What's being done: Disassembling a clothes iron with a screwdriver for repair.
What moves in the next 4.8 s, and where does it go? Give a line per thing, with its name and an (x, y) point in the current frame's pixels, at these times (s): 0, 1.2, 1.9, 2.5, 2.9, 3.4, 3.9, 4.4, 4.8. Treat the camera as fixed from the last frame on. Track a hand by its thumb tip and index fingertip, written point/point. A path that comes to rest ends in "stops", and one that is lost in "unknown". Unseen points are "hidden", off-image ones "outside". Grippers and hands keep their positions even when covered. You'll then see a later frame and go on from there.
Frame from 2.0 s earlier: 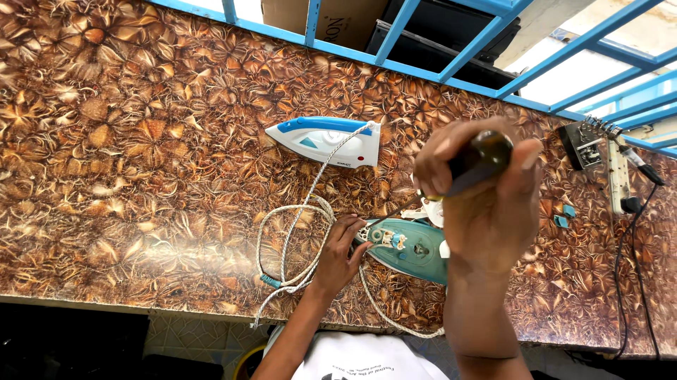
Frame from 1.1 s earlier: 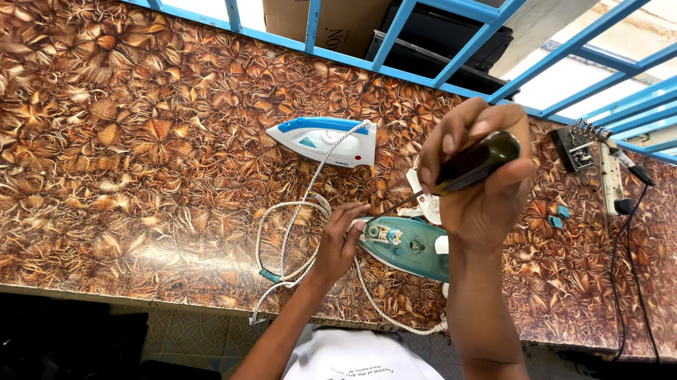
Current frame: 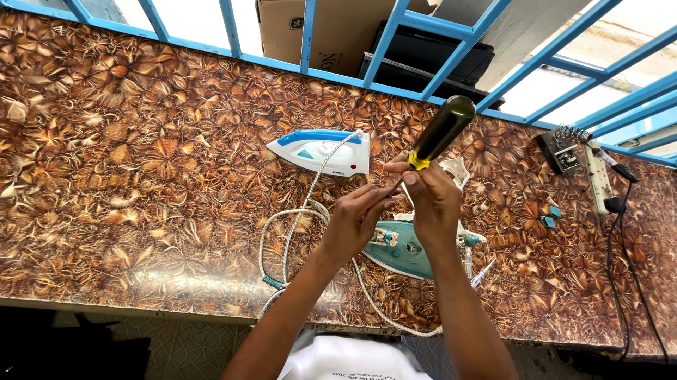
long screwdriver with black and yellow handle: (408, 174) (443, 195) (449, 205) (452, 208) (448, 214) (440, 212) (441, 214) (443, 242) (452, 242)
left hand: (391, 199)/(399, 193) (356, 228)/(360, 226) (359, 228)/(360, 227) (361, 230)/(359, 228) (346, 219)/(346, 212) (356, 250)/(353, 254) (359, 249)/(355, 260) (344, 226)/(344, 230) (346, 233)/(346, 228)
right hand: (408, 173)/(387, 168) (436, 199)/(423, 172) (442, 207)/(430, 182) (447, 209)/(434, 185) (441, 215)/(427, 194) (434, 215)/(421, 194) (431, 218)/(419, 197) (434, 240)/(425, 215) (442, 241)/(433, 215)

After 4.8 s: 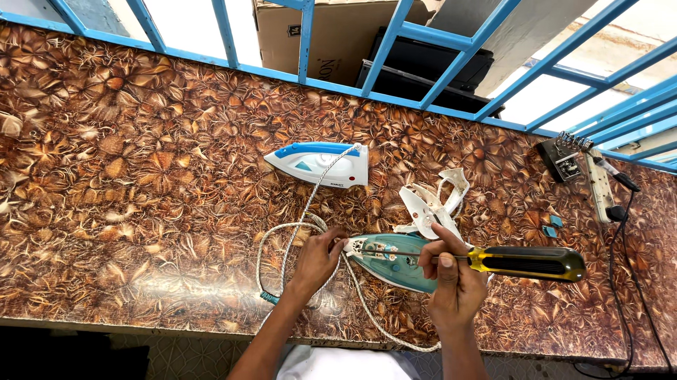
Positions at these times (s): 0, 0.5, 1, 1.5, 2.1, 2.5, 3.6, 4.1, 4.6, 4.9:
long screwdriver with black and yellow handle: (455, 258) (439, 247) (427, 241) (430, 239) (426, 241) (434, 244) (409, 233) (409, 229) (409, 218) (412, 222)
left hand: (347, 243)/(347, 237) (362, 240)/(370, 241) (376, 249)/(386, 244) (376, 249)/(390, 243) (374, 248)/(387, 246) (374, 251)/(378, 247) (347, 235)/(360, 230) (392, 239)/(402, 233) (398, 238)/(384, 233) (399, 233)/(405, 231)
right hand: (445, 257)/(435, 229) (430, 246)/(422, 230) (424, 247)/(408, 225) (427, 244)/(411, 222) (432, 248)/(430, 214) (517, 251)/(484, 221) (523, 233)/(460, 204) (521, 174)/(433, 192) (399, 216)/(396, 213) (418, 222)/(395, 199)

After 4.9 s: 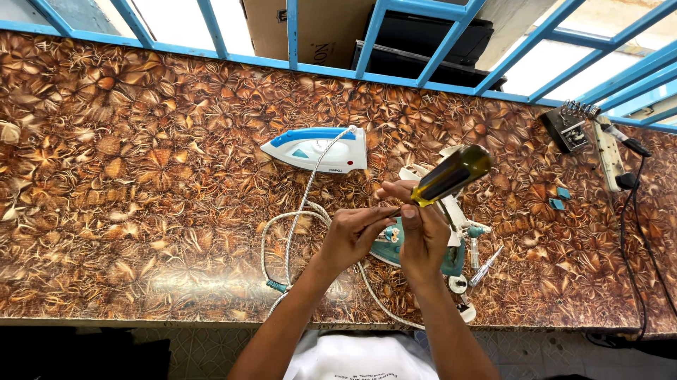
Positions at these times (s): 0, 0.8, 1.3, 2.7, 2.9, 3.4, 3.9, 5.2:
long screwdriver with black and yellow handle: (407, 205) (409, 210) (415, 210) (410, 216) (404, 219) (421, 225) (579, 273) (549, 288)
left hand: (396, 217)/(402, 215) (394, 224)/(391, 211) (401, 231)/(397, 215) (352, 241)/(356, 232) (355, 244)/(360, 235) (356, 245)/(360, 239) (359, 241)/(358, 238) (352, 240)/(346, 242)
right hand: (411, 204)/(387, 183) (404, 209)/(400, 199) (401, 210)/(394, 198) (404, 220)/(388, 216) (392, 225)/(393, 212) (417, 227)/(393, 223) (540, 276)/(523, 264) (544, 290)/(545, 287)

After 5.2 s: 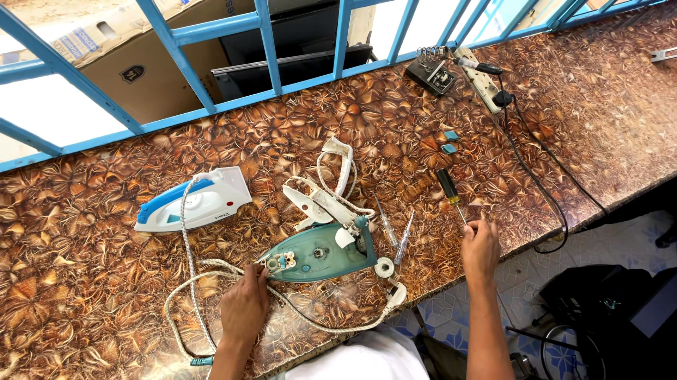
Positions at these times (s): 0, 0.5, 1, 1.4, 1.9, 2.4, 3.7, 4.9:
left hand: (264, 275)/(262, 277) (266, 280)/(268, 273) (265, 279)/(265, 275) (264, 278)/(262, 278) (256, 273)/(255, 276) (258, 281)/(254, 275) (268, 280)/(264, 260) (264, 280)/(262, 260)
right hand: (468, 232)/(469, 227) (467, 223)/(469, 222) (467, 215)/(473, 211) (462, 217)/(464, 211) (451, 222)/(450, 217) (443, 223)/(442, 219) (280, 272)/(276, 258) (276, 273)/(275, 262)

